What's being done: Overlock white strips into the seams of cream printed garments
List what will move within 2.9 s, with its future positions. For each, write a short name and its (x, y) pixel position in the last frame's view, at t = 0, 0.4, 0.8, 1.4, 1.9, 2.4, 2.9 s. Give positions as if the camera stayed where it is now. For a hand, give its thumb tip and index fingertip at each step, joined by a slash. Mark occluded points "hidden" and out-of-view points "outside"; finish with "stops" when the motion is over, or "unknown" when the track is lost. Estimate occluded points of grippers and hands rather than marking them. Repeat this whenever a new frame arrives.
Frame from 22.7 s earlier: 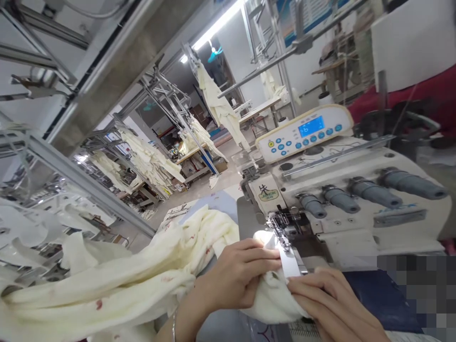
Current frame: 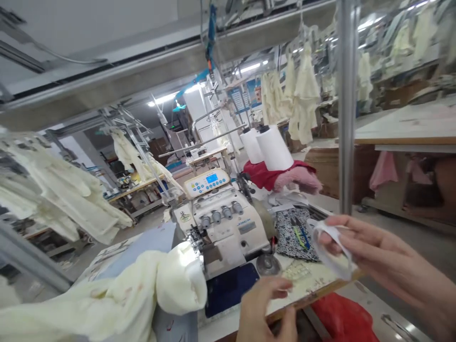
cream printed garment: (121, 294) (121, 294) (121, 294) (95, 322) (100, 317) (107, 315) (115, 306)
white fabric strip: (331, 249) (207, 298) (179, 282) (192, 264) stops
left hand: (279, 298)/(276, 274) (199, 277)/(205, 272) (171, 274)/(179, 266) (186, 248)/(189, 250) (184, 250)/(183, 256) (189, 244)/(179, 248) (189, 242)/(179, 246)
right hand: (336, 234)/(317, 225) (219, 280)/(213, 260) (196, 311)/(177, 294) (210, 278)/(196, 273) (207, 286)/(191, 274) (204, 275)/(199, 269) (211, 273)/(196, 269)

